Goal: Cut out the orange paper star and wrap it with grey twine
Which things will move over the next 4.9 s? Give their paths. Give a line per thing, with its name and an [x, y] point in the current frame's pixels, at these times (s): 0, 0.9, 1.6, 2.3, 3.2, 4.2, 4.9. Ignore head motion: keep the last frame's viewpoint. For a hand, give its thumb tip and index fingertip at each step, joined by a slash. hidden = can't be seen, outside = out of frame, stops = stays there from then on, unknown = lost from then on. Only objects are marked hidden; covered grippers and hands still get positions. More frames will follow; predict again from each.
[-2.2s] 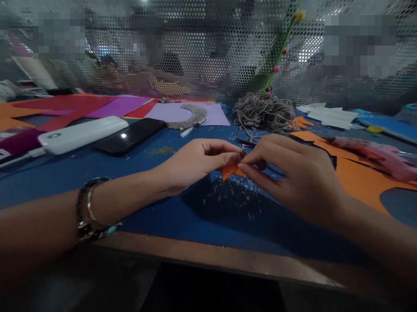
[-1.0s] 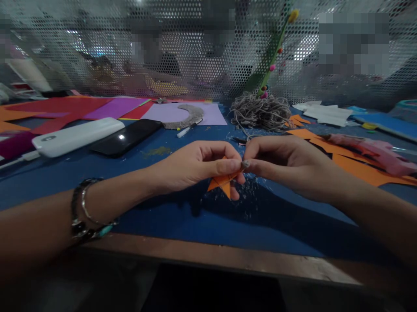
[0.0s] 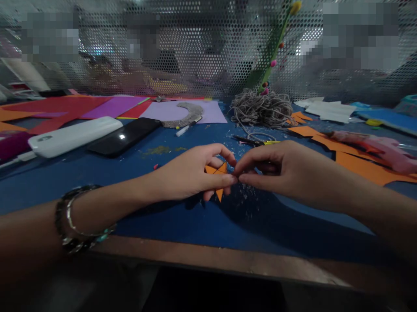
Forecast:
orange paper star: [218, 179] [218, 175] [222, 156] [218, 160] [217, 168] [219, 158] [215, 149]
grey twine strand: [236, 177] hidden [237, 139] [242, 156] [231, 165] [234, 154] [236, 142]
left hand: [234, 179]/[235, 171] [237, 180]/[232, 182] [233, 141]/[232, 152] [249, 156]/[233, 164] [231, 173]/[228, 178] [235, 150]/[231, 166] [234, 136]/[228, 154]
right hand: [240, 177]/[235, 183] [237, 175]/[227, 177] [244, 154]/[242, 155] [240, 160]/[239, 167] [234, 165]/[232, 174] [241, 163]/[240, 174] [242, 159]/[241, 168]

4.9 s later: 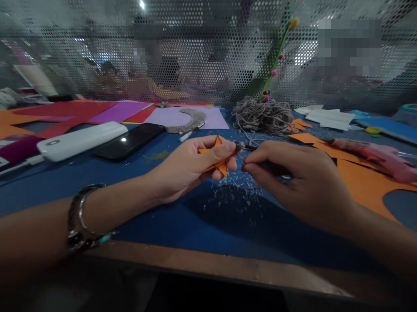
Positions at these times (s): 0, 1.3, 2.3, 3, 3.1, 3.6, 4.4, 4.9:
orange paper star: [220, 156] [223, 173] [226, 172] [225, 183] [224, 175] [221, 158] [229, 185] [225, 173]
grey twine strand: [240, 150] [240, 174] [249, 175] [237, 181] [237, 179] [241, 151] [243, 180] [242, 172]
left hand: [238, 144]/[232, 162] [236, 178]/[231, 189] [247, 173]/[240, 185] [239, 188]/[238, 197] [239, 181]/[237, 190] [235, 150]/[234, 166] [247, 189]/[240, 198] [245, 178]/[238, 189]
right hand: [246, 167]/[245, 175] [242, 174]/[242, 182] [243, 177]/[248, 187] [238, 181]/[242, 190] [238, 182]/[242, 190] [247, 171]/[251, 184] [239, 176]/[248, 187] [247, 174]/[249, 184]

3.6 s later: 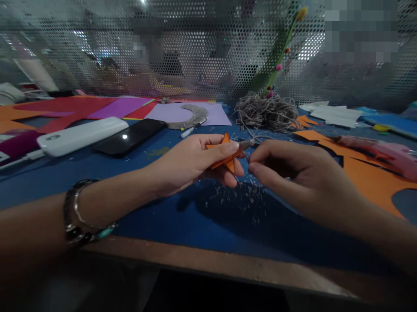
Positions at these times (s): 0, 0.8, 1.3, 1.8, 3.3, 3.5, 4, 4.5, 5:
orange paper star: [225, 153] [232, 181] [229, 169] [228, 163] [230, 170] [237, 197] [231, 174] [235, 158] [233, 184]
grey twine strand: [246, 146] [247, 177] [246, 169] [245, 160] [254, 171] [254, 198] [243, 174] [251, 154] [245, 181]
left hand: [239, 145]/[239, 162] [251, 186]/[244, 195] [249, 174]/[242, 186] [240, 160]/[244, 170] [259, 176]/[240, 179] [258, 208]/[242, 209] [251, 185]/[243, 187] [253, 160]/[236, 168] [247, 191]/[241, 195]
right hand: [252, 168]/[255, 181] [243, 172]/[252, 184] [251, 170]/[253, 181] [254, 170]/[255, 180] [250, 178]/[259, 190] [249, 186]/[258, 200] [249, 175]/[249, 187] [254, 166]/[258, 182] [248, 172]/[251, 185]

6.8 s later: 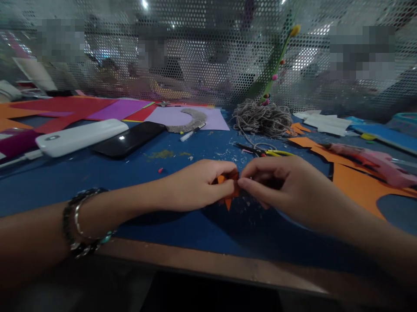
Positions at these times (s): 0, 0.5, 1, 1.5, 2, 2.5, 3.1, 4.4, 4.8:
orange paper star: [228, 186] [228, 165] [232, 177] [233, 191] [230, 181] [226, 168] [229, 156] [229, 163] [230, 156]
grey twine strand: [238, 180] [240, 162] [248, 176] [250, 193] [242, 176] [238, 171] [243, 156] [241, 163] [244, 155]
left hand: [236, 184]/[231, 194] [235, 155]/[231, 168] [247, 170]/[235, 183] [245, 192]/[237, 198] [240, 186]/[231, 193] [237, 171]/[228, 180] [238, 153]/[233, 166] [239, 159]/[230, 175] [238, 154]/[230, 167]
right hand: [239, 183]/[242, 193] [246, 180]/[246, 190] [245, 171]/[246, 182] [243, 179]/[251, 190] [241, 171]/[244, 183] [244, 176]/[240, 182] [245, 169]/[244, 181] [247, 173]/[243, 180] [245, 171]/[243, 180]

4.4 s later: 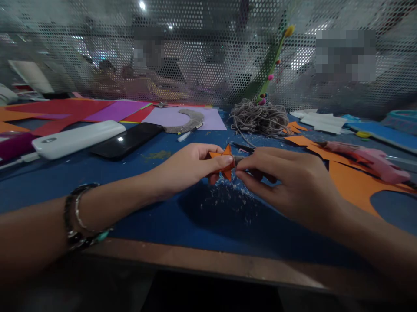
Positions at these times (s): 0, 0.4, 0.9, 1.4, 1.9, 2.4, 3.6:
orange paper star: [225, 162] [225, 155] [230, 192] [229, 186] [228, 181] [226, 164] [230, 186]
grey twine strand: [236, 162] [239, 154] [245, 195] [239, 180] [239, 177] [235, 164] [243, 185]
left hand: [234, 158]/[226, 174] [233, 153]/[226, 166] [243, 194]/[230, 205] [237, 185]/[227, 202] [234, 182]/[230, 196] [233, 159]/[228, 179] [239, 188]/[233, 201]
right hand: [242, 172]/[238, 178] [240, 169]/[238, 178] [237, 184]/[242, 192] [236, 175]/[241, 187] [242, 173]/[237, 185] [243, 177]/[241, 187] [236, 176]/[243, 185]

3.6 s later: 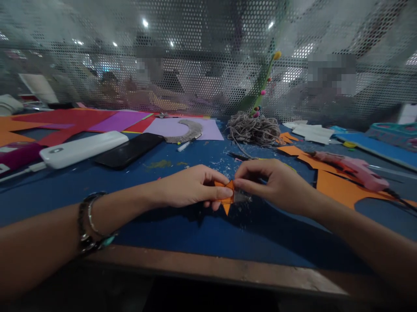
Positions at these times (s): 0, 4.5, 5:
grey twine strand: [237, 193] [250, 173] [250, 173]
green crescent moon ornament with pompoms: [263, 85] [255, 83] [253, 83]
right hand: [231, 185]/[237, 193] [252, 109]/[251, 109] [251, 111]/[249, 113]

